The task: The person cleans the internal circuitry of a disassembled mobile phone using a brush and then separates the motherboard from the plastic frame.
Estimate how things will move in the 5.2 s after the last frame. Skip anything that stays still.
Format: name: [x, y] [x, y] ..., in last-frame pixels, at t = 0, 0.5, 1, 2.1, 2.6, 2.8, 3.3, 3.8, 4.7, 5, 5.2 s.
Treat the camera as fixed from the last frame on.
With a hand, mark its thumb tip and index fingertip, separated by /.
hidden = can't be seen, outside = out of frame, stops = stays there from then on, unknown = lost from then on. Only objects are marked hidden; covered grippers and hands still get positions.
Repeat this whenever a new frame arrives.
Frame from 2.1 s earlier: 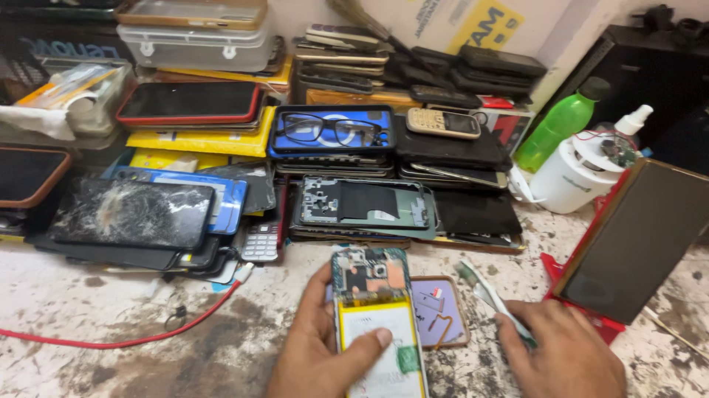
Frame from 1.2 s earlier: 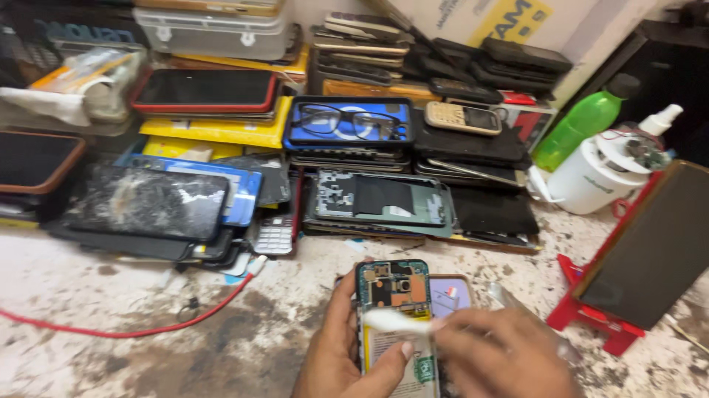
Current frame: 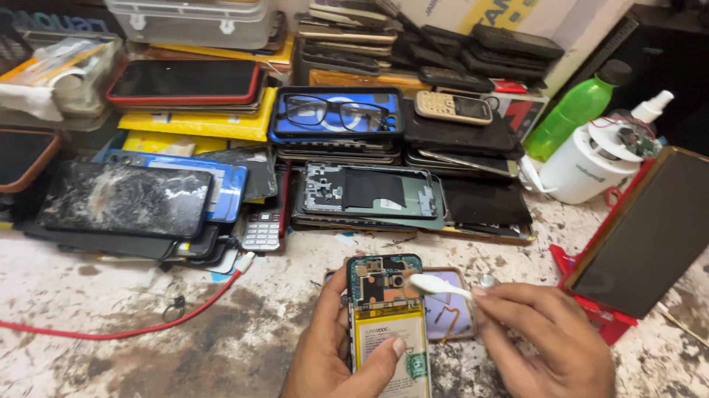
opened smartphone with yellow-edged battery: [389, 334] [348, 309] [352, 286] [402, 250] [400, 272] [404, 287] [408, 296] [418, 296] [417, 291] [409, 285] [406, 279]
white and green toothbrush: [468, 294] outside [466, 338] [492, 315] [473, 295] [496, 249] [448, 287] [486, 233] [465, 244] [468, 270] [477, 290]
phone motherboard with copper shielding: [385, 281] [314, 255] [311, 237] [389, 181] [398, 198] [403, 212] [413, 227] [430, 235] [426, 228] [418, 221] [414, 219]
left hand: [393, 342]/[361, 263] [344, 306]/[291, 251] [355, 292]/[322, 244] [401, 238]/[394, 205] [396, 259]/[391, 214] [402, 274]/[406, 229] [410, 287]/[415, 236] [416, 291]/[417, 233] [414, 287]/[415, 225] [410, 279]/[407, 225] [405, 274]/[401, 220]
right hand: [486, 327]/[486, 305] [497, 367]/[491, 346] [504, 378]/[494, 367] [497, 347]/[499, 328] [504, 327]/[501, 305] [522, 284]/[522, 259] [466, 314]/[459, 291] [508, 271]/[506, 238] [486, 273]/[466, 235] [487, 298]/[472, 271] [485, 309]/[473, 283]

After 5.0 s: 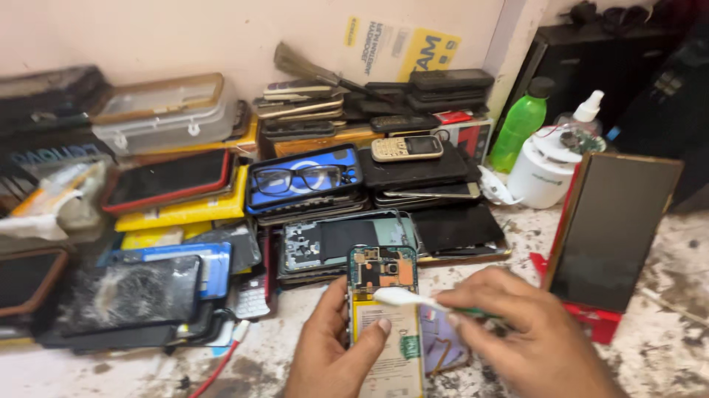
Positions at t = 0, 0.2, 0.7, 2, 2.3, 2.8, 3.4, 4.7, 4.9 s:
opened smartphone with yellow-edged battery: [387, 331] [382, 325] [389, 330] [373, 341] [376, 344] [383, 348] stops
white and green toothbrush: [436, 305] [450, 321] [450, 300] [480, 291] [483, 310] [468, 308] [467, 302] [412, 287] [418, 276]
phone motherboard with copper shielding: [383, 270] [379, 268] [385, 273] [371, 284] [374, 288] [380, 294] [380, 292] [382, 299] [383, 294]
left hand: [385, 325]/[376, 275] [379, 321]/[369, 272] [386, 327]/[379, 271] [359, 300]/[371, 286] [367, 312]/[372, 287] [371, 321]/[375, 286] [375, 327]/[376, 283] stops
right hand: [458, 328]/[441, 305] [461, 338]/[446, 315] [416, 316]/[412, 291] [486, 309]/[483, 295] [461, 328]/[460, 300] [420, 330]/[423, 313] [471, 314]/[461, 292] [436, 310]/[415, 289] [443, 303]/[422, 269]

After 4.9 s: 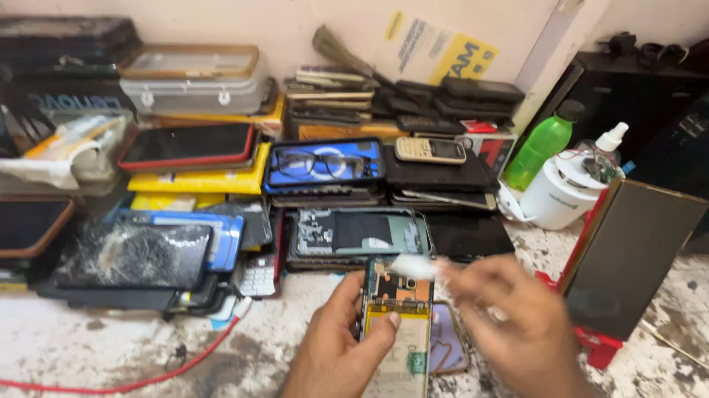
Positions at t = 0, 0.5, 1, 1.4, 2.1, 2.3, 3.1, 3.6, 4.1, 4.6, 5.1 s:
opened smartphone with yellow-edged battery: [397, 337] [392, 333] [391, 333] [390, 331] [392, 338] [392, 335] [390, 337] [384, 328] [382, 330] [382, 334] [379, 317]
white and green toothbrush: [439, 272] [451, 300] [452, 285] [464, 299] [406, 295] [415, 277] [402, 303] [459, 290] [466, 304] [558, 300] [533, 300]
phone motherboard with copper shielding: [400, 284] [393, 280] [391, 280] [389, 275] [392, 279] [392, 278] [388, 280] [380, 271] [379, 273] [375, 272] [373, 268]
left hand: [391, 321]/[389, 278] [385, 316]/[390, 277] [387, 314]/[389, 278] [383, 312]/[388, 272] [388, 315]/[387, 277] [387, 314]/[390, 279] [383, 315]/[384, 270] [379, 303]/[377, 259] [376, 305]/[374, 267] [373, 306]/[362, 266] [370, 305]/[365, 264]
right hand: [459, 302]/[445, 265] [468, 326]/[453, 289] [468, 312]/[454, 280] [478, 327]/[466, 291] [436, 313]/[416, 277] [435, 306]/[415, 271] [429, 312]/[410, 277] [464, 314]/[458, 280] [464, 314]/[461, 279] [487, 315]/[486, 275] [465, 300]/[454, 268]

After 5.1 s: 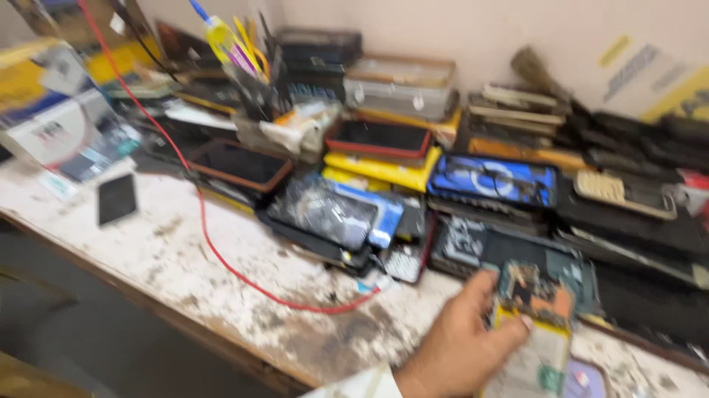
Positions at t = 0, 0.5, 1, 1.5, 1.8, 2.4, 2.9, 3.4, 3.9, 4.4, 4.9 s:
opened smartphone with yellow-edged battery: [532, 343] [524, 348] [535, 361] [535, 364] [535, 363] [538, 366] [536, 364] [539, 369] [534, 364] stops
white and green toothbrush: outside outside [691, 392] [627, 355] [624, 322] [572, 340] [597, 299] [572, 335] [570, 330] [603, 302] [574, 337]
phone motherboard with copper shielding: [538, 293] [535, 290] [549, 312] [553, 311] [552, 310] stops
left hand: [526, 326]/[528, 286] [524, 322]/[527, 287] [530, 339]/[541, 299] [533, 341]/[544, 304] [534, 343]/[545, 308] [537, 338]/[544, 301] [538, 340]/[548, 302] [539, 341]/[544, 304] [536, 338]/[542, 300] [535, 340]/[542, 307] [539, 335]/[543, 296]
right hand: [646, 377]/[637, 335] outside outside/[691, 366] [658, 386]/[644, 342] [650, 379]/[625, 330] [622, 377]/[591, 323] [618, 366]/[584, 308] [605, 366]/[577, 314] [617, 363]/[587, 313] [621, 370]/[592, 315] [604, 375]/[579, 323]

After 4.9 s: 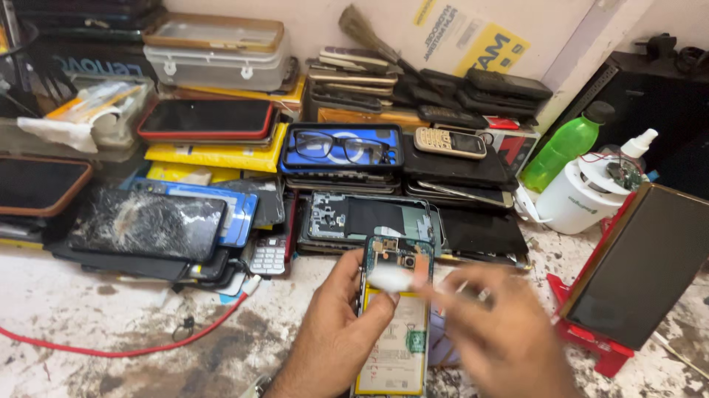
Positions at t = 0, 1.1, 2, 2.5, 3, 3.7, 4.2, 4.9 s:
white and green toothbrush: [421, 284] [409, 298] [446, 281] [460, 243] [450, 230] [446, 226] [416, 232] [470, 247]
left hand: [393, 293]/[393, 253] [393, 294]/[395, 255] [395, 294]/[395, 259] [395, 301]/[398, 258] [397, 302]/[400, 258] [397, 303]/[401, 260] [396, 300]/[398, 247] [373, 272]/[392, 261]
right hand: [448, 308]/[422, 272] [441, 315]/[410, 275] [472, 308]/[451, 272] [435, 252]/[427, 243] [429, 252]/[427, 255] [425, 247]/[421, 244] [391, 263]/[408, 246] [450, 264]/[444, 249]

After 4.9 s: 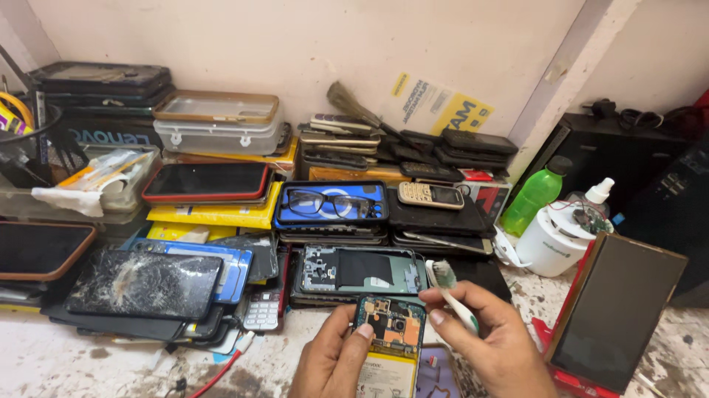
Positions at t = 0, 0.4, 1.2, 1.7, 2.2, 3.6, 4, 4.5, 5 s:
opened smartphone with yellow-edged battery: [388, 363] [386, 359] [384, 376] [386, 377] [381, 376] [388, 370] stops
white and green toothbrush: [452, 301] [453, 306] [439, 331] [431, 323] [426, 328] [433, 321] [431, 319] [424, 316] [414, 316]
phone motherboard with copper shielding: [391, 323] [390, 325] [384, 314] [386, 318] [380, 315] stops
left hand: [364, 327]/[382, 316] [361, 327]/[381, 312] [358, 319]/[378, 308] [374, 340]/[381, 311] [370, 332]/[374, 306] [371, 333]/[376, 299] [367, 329]/[365, 296] stops
right hand: [435, 318]/[429, 303] [429, 321]/[424, 301] [417, 339]/[416, 308] [407, 335]/[401, 305] [403, 340]/[402, 306] [406, 333]/[403, 303] [403, 332]/[400, 303] [400, 332]/[396, 298] [390, 332]/[394, 298]

